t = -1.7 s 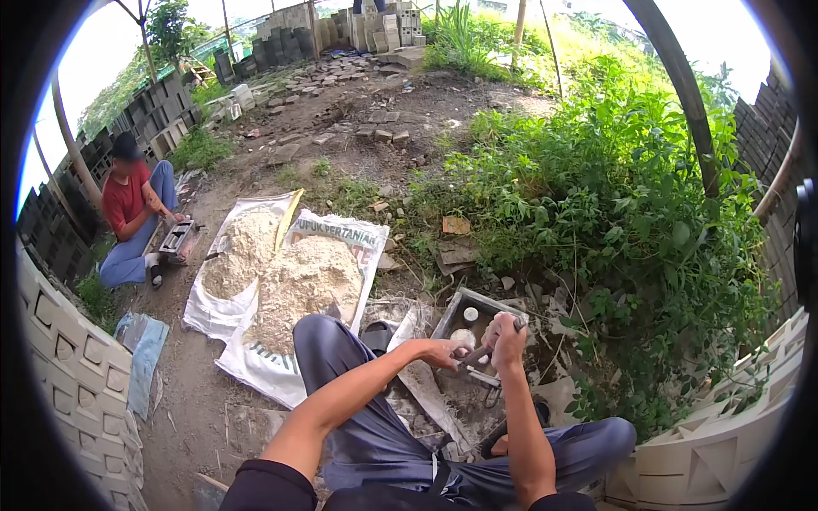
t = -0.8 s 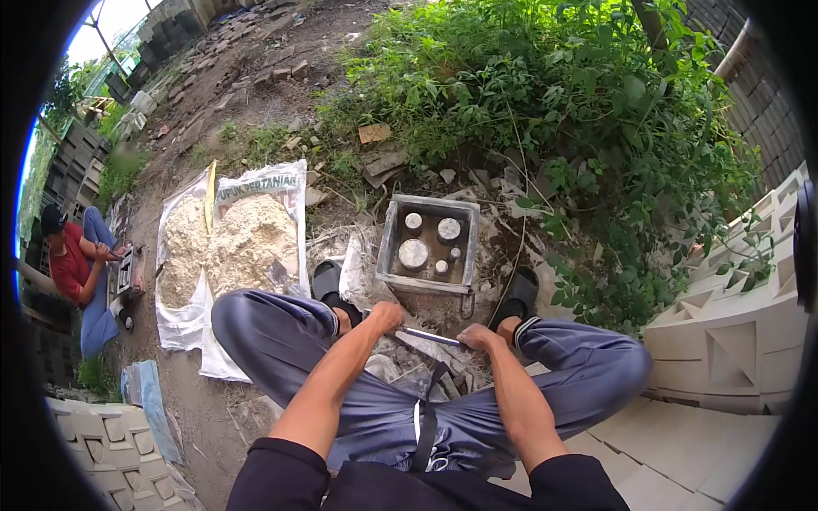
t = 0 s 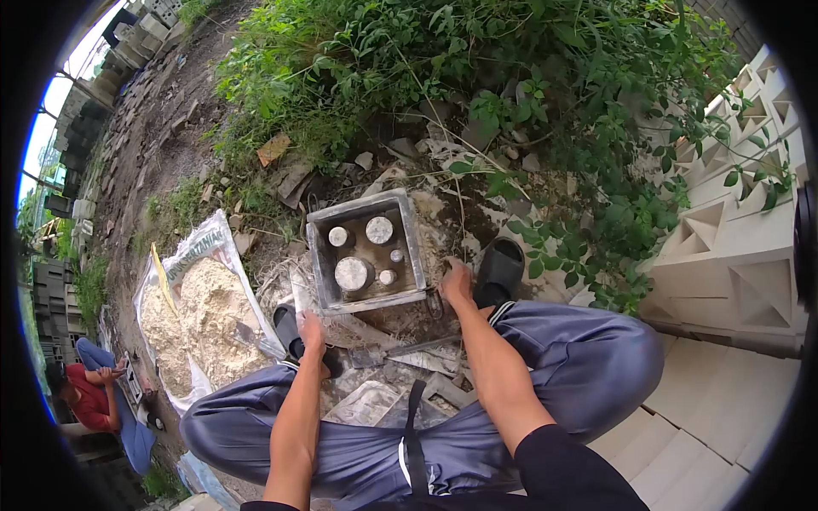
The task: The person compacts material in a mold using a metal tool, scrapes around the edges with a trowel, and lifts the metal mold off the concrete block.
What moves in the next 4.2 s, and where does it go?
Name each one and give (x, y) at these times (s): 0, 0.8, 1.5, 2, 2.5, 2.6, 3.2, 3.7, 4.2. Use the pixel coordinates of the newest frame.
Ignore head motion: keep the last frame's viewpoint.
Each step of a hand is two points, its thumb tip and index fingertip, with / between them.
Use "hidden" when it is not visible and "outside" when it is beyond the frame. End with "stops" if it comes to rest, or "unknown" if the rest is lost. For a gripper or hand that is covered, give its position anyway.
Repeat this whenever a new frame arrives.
left hand: (305, 311)/(313, 309) (317, 259)/(313, 269) (316, 259)/(312, 269) (316, 258)/(314, 271) (313, 259)/(312, 270) (314, 260)/(313, 271) (313, 271)/(302, 269) (333, 277)/(320, 263) (408, 325)/(407, 320)
right hand: (444, 269)/(441, 263) (439, 249)/(421, 230) (441, 275)/(426, 250) (442, 279)/(431, 267) (438, 262)/(429, 257) (447, 263)/(435, 254) (412, 269)/(411, 268) (405, 269)/(404, 259) (445, 260)/(440, 260)

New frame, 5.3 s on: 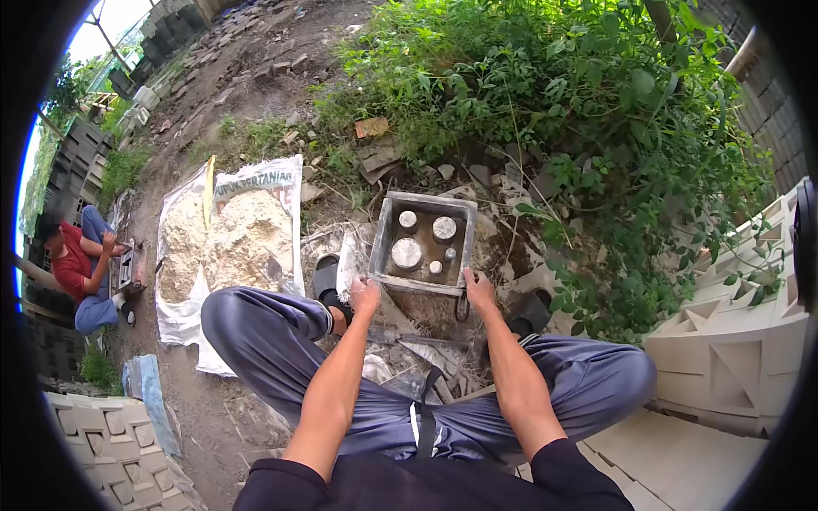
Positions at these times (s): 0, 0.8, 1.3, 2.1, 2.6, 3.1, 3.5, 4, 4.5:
metal tamping tool with rod handle: (428, 341) (419, 341) (428, 278) (431, 253) (441, 255) (440, 272) (442, 279) (447, 273) (433, 278)
left hand: (370, 280)/(366, 278) (403, 321)/(400, 310) (420, 292)/(418, 283) (416, 289)/(375, 243) (411, 286)/(370, 238) stops
right hand: (470, 267)/(470, 273) (434, 347)/(443, 345) (420, 281)/(434, 275) (447, 214)/(449, 243) (458, 226)/(460, 252) (427, 256)/(427, 271) (426, 261)/(430, 278) (430, 257)/(437, 275) (416, 261)/(419, 276)

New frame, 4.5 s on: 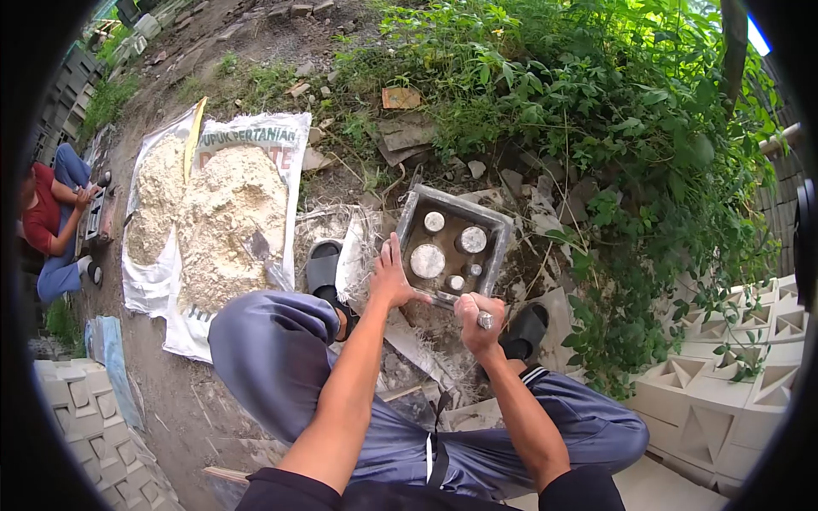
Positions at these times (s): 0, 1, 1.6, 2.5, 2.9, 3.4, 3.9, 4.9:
metal tamping tool with rod handle: (474, 313) (490, 252) (466, 251) (475, 235) (480, 219) (468, 251) (490, 282) (501, 298)
right hand: (464, 297)/(463, 313) (529, 218)/(507, 247) (474, 221)/(472, 240) (490, 209)/(485, 229) (512, 195)/(501, 216) (478, 222)/(477, 244) (515, 257)/(504, 281) (532, 287)/(532, 313)

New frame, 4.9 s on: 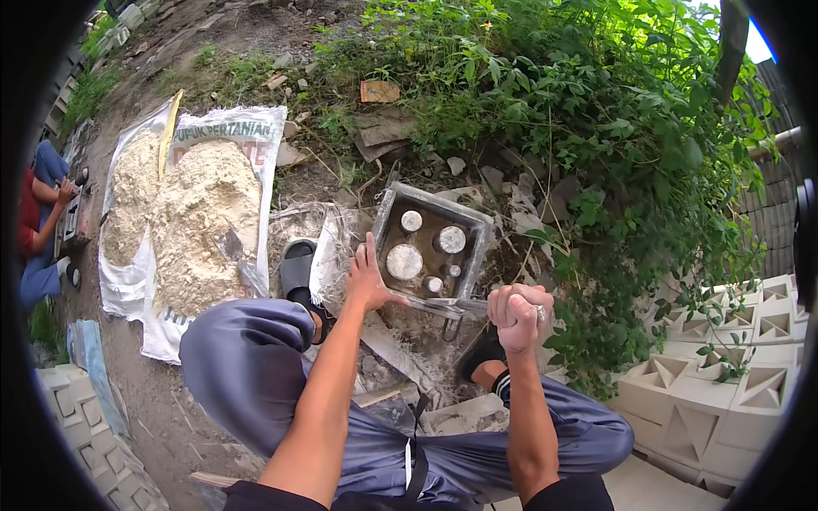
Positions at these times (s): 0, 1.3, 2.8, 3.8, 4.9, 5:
metal tamping tool with rod handle: (483, 308) (475, 293) (496, 304) (497, 308) (502, 294) (506, 296)
right hand: (516, 297)/(516, 323) (462, 276)/(467, 296) (474, 290)/(477, 313) (476, 286)/(479, 307) (488, 276)/(488, 298) (490, 274)/(488, 295)

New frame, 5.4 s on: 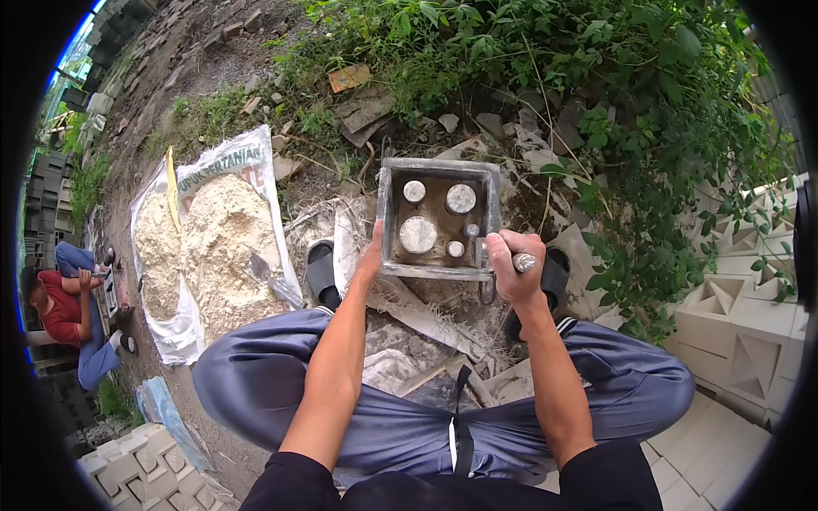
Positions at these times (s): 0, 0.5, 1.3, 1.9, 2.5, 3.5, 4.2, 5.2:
metal tamping tool with rod handle: (500, 259) (494, 259) (489, 256) (496, 265) (468, 255) (468, 255) (468, 255) (466, 272)
crumpled frayed white sack: (395, 300) (395, 300) (395, 300) (373, 328) (404, 324) stops
left hand: (376, 225)/(381, 238) (378, 230)/(377, 245) (373, 248)/(373, 252) (369, 278)/(365, 278) (393, 246)/(378, 251) (381, 255)/(381, 255) (390, 253)/(379, 247) (391, 232)/(371, 215)
right hand: (489, 236)/(497, 259) (498, 239)/(502, 261) (491, 232)/(499, 255) (477, 251)/(486, 252) (478, 294)/(498, 268) (473, 277)/(486, 259) (507, 276)/(508, 266) (457, 263)/(471, 281)

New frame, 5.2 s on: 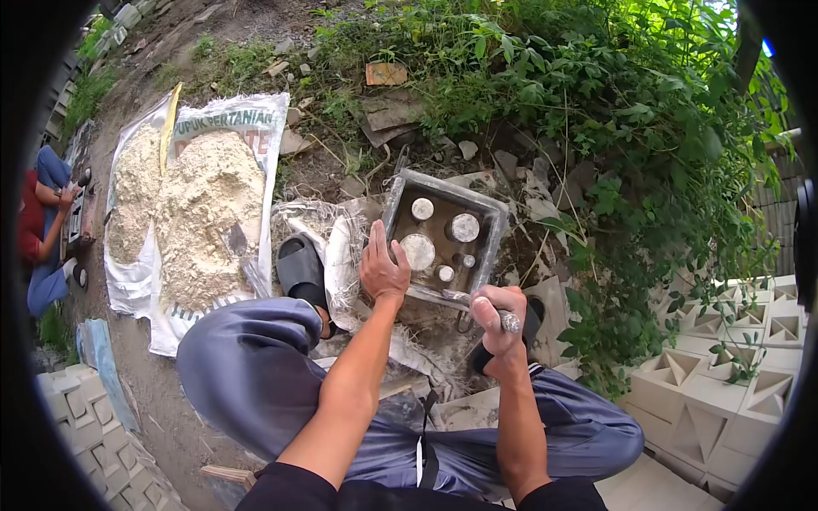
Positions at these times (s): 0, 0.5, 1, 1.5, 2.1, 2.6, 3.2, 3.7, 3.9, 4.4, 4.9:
metal tamping tool with rod handle: (481, 307) (481, 298) (457, 294) (448, 293) (437, 292) (418, 287) (407, 290) (403, 282) (413, 282) (438, 297) (409, 283)
left hand: (394, 243)/(379, 221) (392, 245)/(379, 222) (377, 240)/(378, 242) (364, 237)/(368, 249) (370, 244)/(372, 252) stops
right hand: (475, 297)/(480, 315) (495, 275)/(491, 302) (465, 272)/(468, 300) (454, 272)/(457, 302) (434, 269)/(440, 295) (419, 264)/(421, 291) (407, 272)/(407, 291) (399, 263)/(400, 281) (416, 266)/(417, 289) (433, 282)/(439, 302) (418, 265)/(416, 289)

